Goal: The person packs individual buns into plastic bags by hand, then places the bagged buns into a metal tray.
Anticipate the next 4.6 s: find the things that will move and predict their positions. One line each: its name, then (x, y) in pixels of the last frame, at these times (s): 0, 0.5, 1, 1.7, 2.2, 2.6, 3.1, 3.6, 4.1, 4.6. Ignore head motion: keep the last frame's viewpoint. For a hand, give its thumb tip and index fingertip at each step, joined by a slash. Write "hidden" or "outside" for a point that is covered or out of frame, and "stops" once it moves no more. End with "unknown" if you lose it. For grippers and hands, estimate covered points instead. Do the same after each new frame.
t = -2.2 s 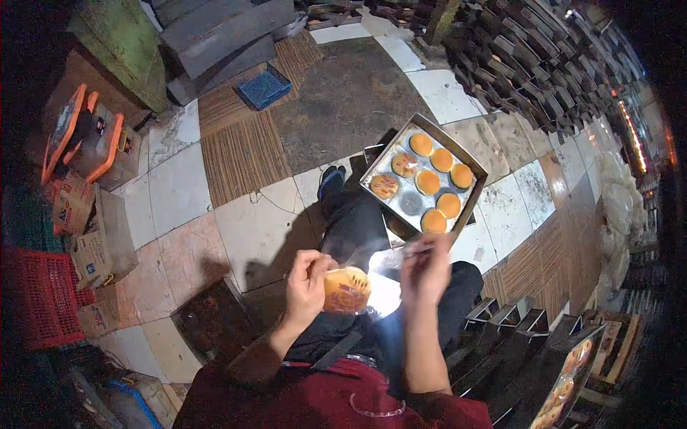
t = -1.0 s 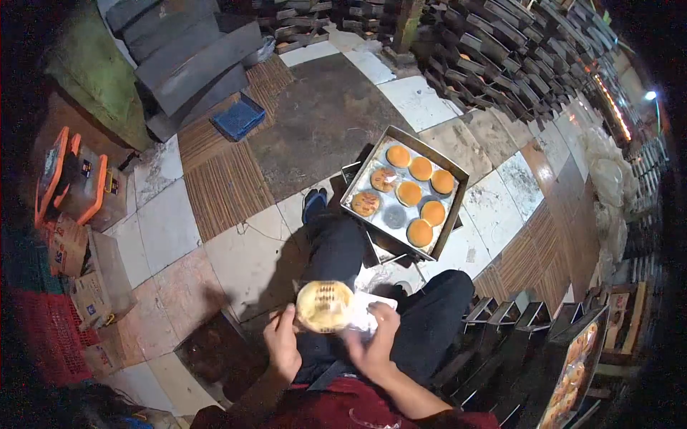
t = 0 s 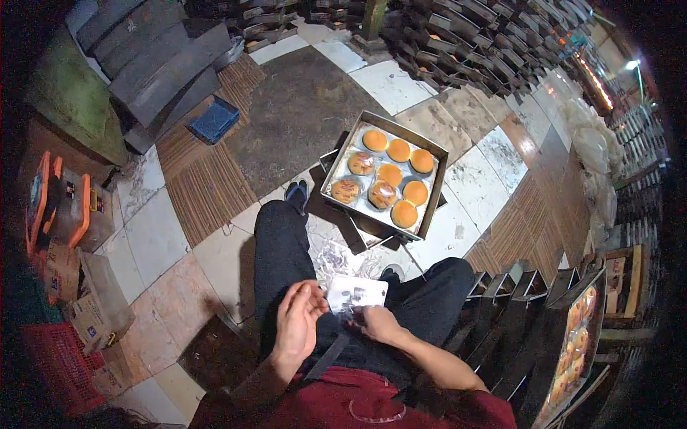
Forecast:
round golden bun: (405, 213) (405, 213) (405, 213) (421, 174) (406, 232) (425, 257) (335, 247) (301, 223) (273, 223) (284, 220)
clear printed plastic bag: (354, 297) (348, 260) (335, 195) (357, 197) (363, 222) (418, 266) (338, 258) (309, 242) (287, 246) (294, 230)
left hand: (301, 286)/(311, 283) (322, 252)/(332, 252) (324, 182)/(327, 190) (332, 178)/(344, 187) (340, 216)/(303, 194) (407, 340)/(406, 276) (289, 235)/(296, 194) (252, 206)/(301, 184) (220, 205)/(270, 172) (233, 202)/(271, 187)
right hand: (356, 326)/(362, 315) (385, 266)/(375, 248) (442, 161)/(433, 169) (438, 171)/(424, 164) (398, 250)/(411, 234) (428, 346)/(422, 282) (315, 347)/(321, 274) (344, 315)/(344, 300) (336, 353)/(344, 342) (349, 376)/(357, 366)

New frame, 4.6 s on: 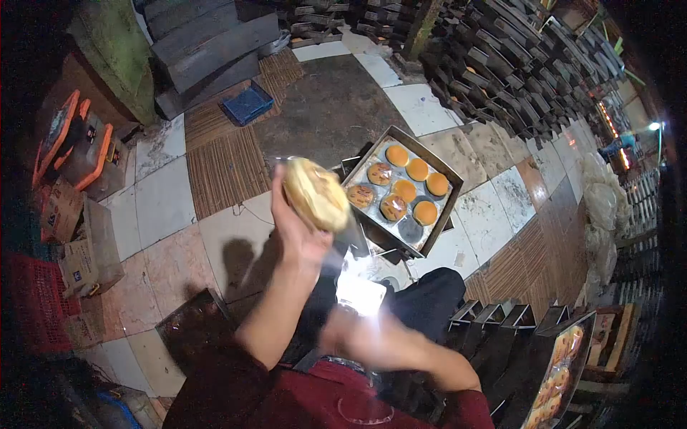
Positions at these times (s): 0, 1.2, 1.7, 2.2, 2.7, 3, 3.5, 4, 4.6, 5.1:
round golden bun: (316, 194) (312, 313) (325, 314) (303, 205) (306, 252) (308, 297) (316, 320) (314, 289) (314, 316) (316, 311)
clear printed plastic bag: (321, 206) (310, 304) (329, 311) (298, 208) (311, 253) (311, 290) (317, 312) (316, 284) (316, 309) (316, 312)
left hand: (272, 167)/(308, 163) (278, 327)/(307, 321) (295, 274)/(291, 271) (269, 227)/(271, 224) (252, 241)/(255, 240) (263, 244)/(266, 248) (277, 257)/(278, 256) (271, 242)/(273, 247) (306, 263)/(299, 263) (285, 297)/(287, 308)
right hand: (342, 359)/(352, 350) (337, 278)/(349, 264) (352, 285)/(353, 284) (394, 229)/(388, 242) (328, 244)/(340, 214) (335, 258)/(335, 260) (353, 280)/(352, 275) (373, 239)/(363, 242) (334, 269)/(338, 273) (346, 307)/(348, 310)

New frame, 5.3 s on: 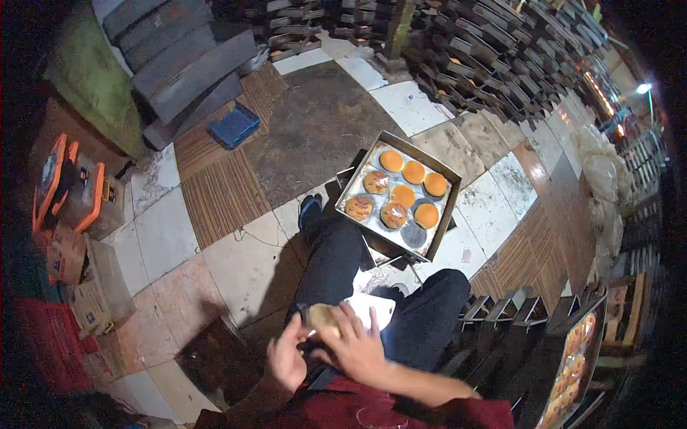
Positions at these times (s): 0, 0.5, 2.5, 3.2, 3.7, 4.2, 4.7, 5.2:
round golden bun: (323, 321) (416, 236) stops
round golden bun: (403, 196) (403, 196) (403, 196) (416, 178) (379, 258) (406, 293) (352, 265) (314, 179)
clear printed plastic bag: (323, 321) (416, 236) stops
clear printed plastic bag: hidden (371, 303) (327, 155) (363, 202) (377, 203) (401, 286) (350, 263) (306, 174)
left hand: (292, 321)/(299, 319) (276, 306)/(283, 296) (309, 168)/(319, 179) (358, 183)/(357, 192) (345, 203)/(360, 193) (400, 353)/(395, 287) (314, 240)/(346, 231) (307, 225)/(333, 214)
right hand: (325, 344)/(328, 312) (396, 285)/(395, 274) (415, 181)/(417, 185) (420, 169)/(419, 161) (360, 320)/(387, 265) (442, 405)/(475, 302) (314, 349)/(330, 280) (386, 359)/(376, 333)

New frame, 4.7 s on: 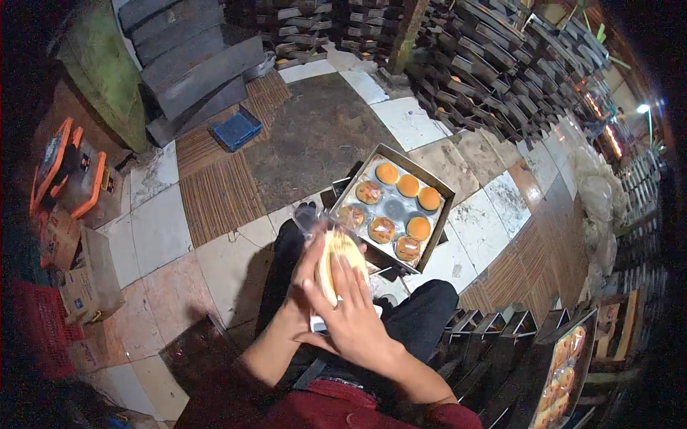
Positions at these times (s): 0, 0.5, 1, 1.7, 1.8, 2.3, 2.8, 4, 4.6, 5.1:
round golden bun: (341, 263) (310, 179) (273, 30) (339, 320) (359, 333) (321, 243) (303, 229) (296, 233) (337, 287) (291, 303)
clear printed plastic bag: (339, 261) (307, 171) (284, 47) (338, 319) (357, 332) (330, 243) (313, 237) (305, 246) (340, 283) (298, 300)
left hand: (307, 237)/(338, 232) (301, 220)/(326, 213) (189, 102)/(232, 74) (309, 292)/(325, 279) (294, 305)/(305, 301) (254, 244)/(306, 214) (271, 213)/(298, 210) (260, 208)/(284, 204) (266, 424)/outside (291, 292)/(287, 290)
right hand: (299, 341)/(319, 271) (369, 352)/(361, 324) (382, 141)/(342, 135) (355, 287)/(347, 278) (358, 290)/(342, 288) (356, 337)/(355, 314) (334, 385)/(329, 383) (340, 298)/(349, 293) (357, 292)/(355, 256) (332, 304)/(331, 303)

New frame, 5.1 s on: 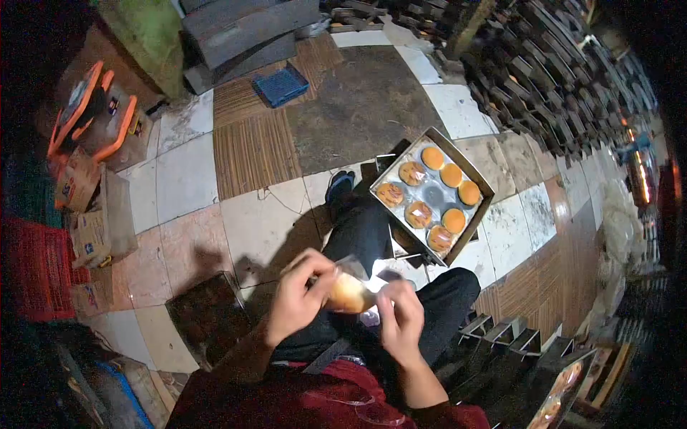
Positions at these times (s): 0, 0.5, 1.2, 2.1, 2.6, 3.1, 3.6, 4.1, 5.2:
round golden bun: (346, 294) (358, 289) (363, 279) (352, 269) (350, 274) (457, 167) (463, 165) (463, 165) (442, 158)
clear printed plastic bag: (348, 287) (362, 283) (366, 276) (356, 256) (350, 274) (457, 167) (463, 165) (463, 165) (442, 158)
clear printed plastic bag: hidden hidden hidden hidden hidden hidden (381, 299) (397, 263) (373, 154)
left hand: (338, 275)/(332, 272) (357, 265)/(357, 261) (363, 261)/(362, 254) (332, 226)/(332, 228) (295, 267)/(316, 270) (318, 275)/(325, 267) (357, 271)/(364, 269) (355, 260)/(382, 281) (353, 152)/(353, 159)
right hand: (379, 295)/(378, 293) (395, 266)/(389, 279) (397, 279)/(391, 286) (411, 237)/(405, 253) (354, 292)/(365, 253) (379, 303)/(378, 289) (363, 328)/(369, 314) (430, 273)/(431, 267) (439, 161)/(449, 140)

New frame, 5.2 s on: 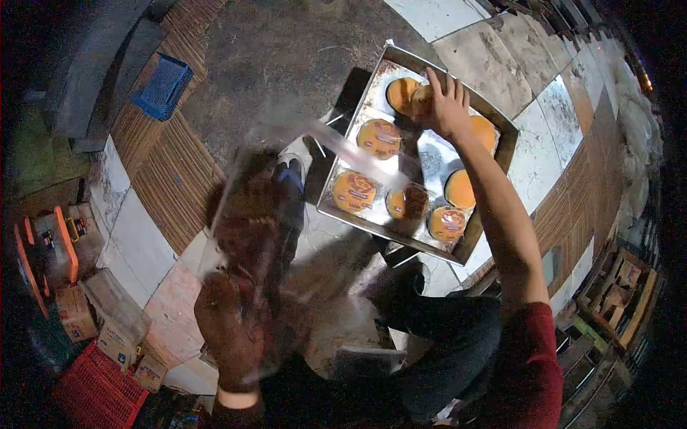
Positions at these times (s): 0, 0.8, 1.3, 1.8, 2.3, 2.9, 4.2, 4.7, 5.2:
round golden bun: (425, 102) (424, 168) stops
round golden bun: (462, 189) (450, 195) (428, 399) outside outside outside outside outside outside
clear printed plastic bag: (425, 102) (424, 168) stops
clear printed plastic bag: (274, 220) (369, 268) (372, 373) outside outside outside outside outside outside
left hand: (226, 279)/(235, 283) (323, 293)/(302, 296) (377, 374)/(372, 346) outside outside outside outside outside outside
right hand: (422, 110)/(431, 71) (448, 202)/(461, 187) (428, 411)/(456, 364) outside outside outside outside/(340, 420) outside outside

